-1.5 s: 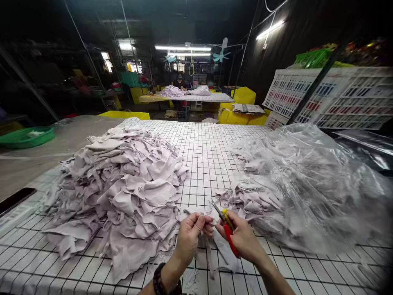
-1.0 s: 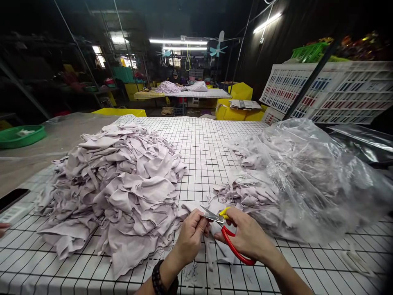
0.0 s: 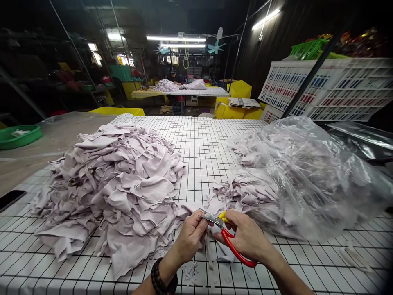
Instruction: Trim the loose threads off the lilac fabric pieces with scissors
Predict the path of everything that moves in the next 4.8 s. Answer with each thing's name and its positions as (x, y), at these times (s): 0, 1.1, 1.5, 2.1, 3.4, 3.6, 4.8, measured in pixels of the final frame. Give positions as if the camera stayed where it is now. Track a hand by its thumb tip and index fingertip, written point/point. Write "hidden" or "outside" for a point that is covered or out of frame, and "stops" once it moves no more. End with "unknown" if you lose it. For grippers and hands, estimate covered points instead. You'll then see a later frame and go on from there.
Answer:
red and yellow scissors: (223, 225) (234, 204) (206, 205) (237, 194) (225, 200) (233, 195) (213, 202)
lilac fabric piece: (203, 216) (206, 217) (199, 224) (211, 212) (210, 213) (210, 208) (195, 207)
left hand: (208, 219)/(211, 227) (197, 221)/(201, 231) (217, 249)/(220, 264) (188, 218)/(194, 208) (199, 219)/(198, 218) (193, 201)/(192, 203) unknown
right hand: (220, 233)/(231, 230) (223, 209)/(231, 211) (199, 211)/(205, 206) (231, 195)/(234, 194) (226, 204)/(224, 199) (228, 198)/(229, 196) (212, 210)/(212, 205)

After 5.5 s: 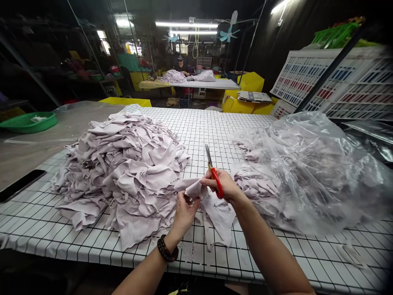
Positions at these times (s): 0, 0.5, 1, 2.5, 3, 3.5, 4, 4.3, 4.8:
red and yellow scissors: (214, 174) (214, 169) (214, 194) (220, 209) (222, 210) (228, 207) (237, 201) (235, 210) (244, 211)
lilac fabric piece: (194, 189) (199, 188) (196, 191) (201, 193) (202, 193) (203, 196) (161, 154) (125, 141) hidden
lilac fabric piece: (222, 220) (222, 220) (222, 220) (222, 220) (222, 220) (222, 220) (222, 220) (222, 220) (229, 207)
left hand: (198, 198)/(190, 193) (207, 209)/(209, 211) (204, 197)/(209, 203) (206, 199)/(208, 205) (207, 200)/(207, 208) (206, 201)/(204, 198) (154, 153)/(149, 149) (140, 152)/(124, 149) (172, 172)/(163, 168)
right hand: (202, 181)/(208, 178) (203, 173)/(209, 172) (206, 198)/(210, 194) (216, 212)/(225, 211) (215, 214)/(228, 215) (220, 209)/(228, 212) (232, 201)/(233, 201) (234, 209)/(237, 210) (235, 210)/(240, 211)

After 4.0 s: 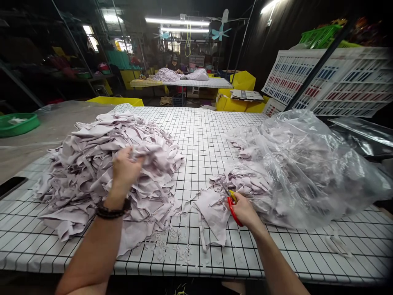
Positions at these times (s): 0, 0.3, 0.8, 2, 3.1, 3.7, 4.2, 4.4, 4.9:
red and yellow scissors: (231, 201) (230, 210) (238, 211) (241, 213) (247, 226) (245, 227) (245, 229) (245, 229) (259, 213)
lilac fabric piece: (152, 157) (114, 144) hidden hidden hidden hidden hidden hidden hidden
lilac fabric piece: (212, 213) (212, 213) (215, 210) (226, 213) (228, 214) (227, 216) (227, 215) (226, 216) (224, 205)
left hand: (145, 156)/(140, 152) (130, 155)/(113, 152) (165, 175)/(155, 171) (232, 206)/(235, 213) (233, 207)/(232, 215) (233, 209)/(230, 217) (232, 209)/(229, 217) (232, 209)/(228, 218) (223, 203)/(220, 212)
right hand: (226, 202)/(228, 201) (228, 209)/(231, 210) (230, 210)/(234, 211) (229, 212)/(235, 205) (239, 230)/(249, 229) (235, 228)/(250, 233) (236, 227)/(251, 237) (238, 226)/(252, 237) (248, 212)/(251, 209)

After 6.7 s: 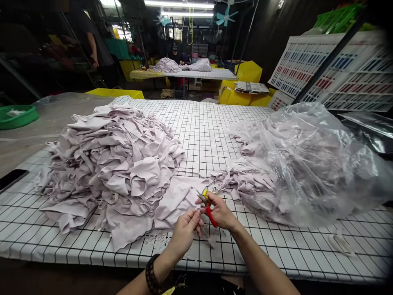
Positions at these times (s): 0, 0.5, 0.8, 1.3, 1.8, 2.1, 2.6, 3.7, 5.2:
red and yellow scissors: (208, 205) (204, 204) (214, 210) (211, 213) (212, 215) (212, 215) (212, 216) (219, 187) (187, 227)
lilac fabric piece: (180, 202) (178, 197) (174, 199) (174, 203) (174, 204) (174, 202) (174, 202) (112, 133) (120, 138)
left hand: (201, 211)/(205, 216) (191, 202)/(196, 206) (192, 201)/(197, 207) (195, 206)/(199, 213) (196, 207)/(200, 215) (195, 207)/(200, 214) (194, 207)/(199, 215) (135, 144)/(120, 137) (210, 205)/(208, 206)
right hand: (199, 208)/(200, 203) (193, 204)/(198, 202) (204, 220)/(213, 212) (204, 223)/(211, 214) (205, 221)/(216, 218) (205, 219)/(218, 219) (206, 219)/(217, 219) (226, 191)/(220, 187) (197, 229)/(188, 223)

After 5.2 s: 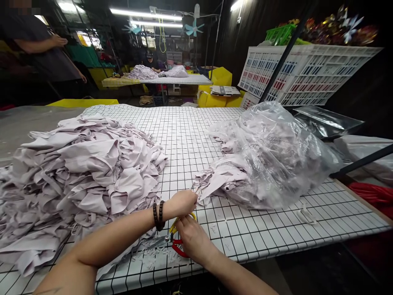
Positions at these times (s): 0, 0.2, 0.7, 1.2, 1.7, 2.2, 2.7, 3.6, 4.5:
red and yellow scissors: (176, 234) (176, 236) (225, 182) (193, 188) (206, 203) (211, 204) (213, 213) (211, 217) (210, 220)
lilac fabric piece: (216, 182) (217, 181) (214, 183) (191, 202) (187, 212) (194, 206) (193, 202) (190, 201) (189, 201)
left hand: (196, 206)/(195, 208) (199, 205)/(195, 209) (208, 201)/(209, 208) (195, 214)/(201, 220) (187, 205)/(191, 212) (190, 205)/(195, 208) (194, 205)/(196, 211) (194, 210)/(195, 217) (191, 211)/(193, 218)
right hand: (186, 233)/(176, 229) (186, 239)/(177, 233) (224, 187)/(226, 178) (196, 192)/(192, 184) (194, 210)/(197, 204) (200, 206)/(204, 202) (207, 222)/(215, 216) (205, 222)/(216, 221) (204, 224)/(218, 225)

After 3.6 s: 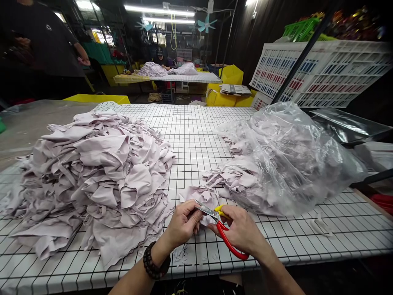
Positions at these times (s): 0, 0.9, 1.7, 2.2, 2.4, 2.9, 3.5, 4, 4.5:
red and yellow scissors: (220, 220) (219, 223) (218, 170) (234, 212) (236, 217) (237, 190) (214, 197) (227, 204) (218, 216)
lilac fabric piece: (200, 202) (198, 201) (185, 202) (200, 236) (199, 235) (208, 226) (199, 227) (207, 221) (206, 221)
left hand: (203, 212)/(204, 218) (201, 213)/(202, 219) (159, 216)/(158, 227) unknown
right hand: (214, 224)/(226, 225) (212, 226)/(227, 228) (207, 175)/(212, 175) (228, 220)/(230, 217) (229, 224)/(229, 221) (236, 199)/(236, 197) (203, 208)/(207, 200) (214, 209)/(221, 207) (212, 223)/(222, 219)

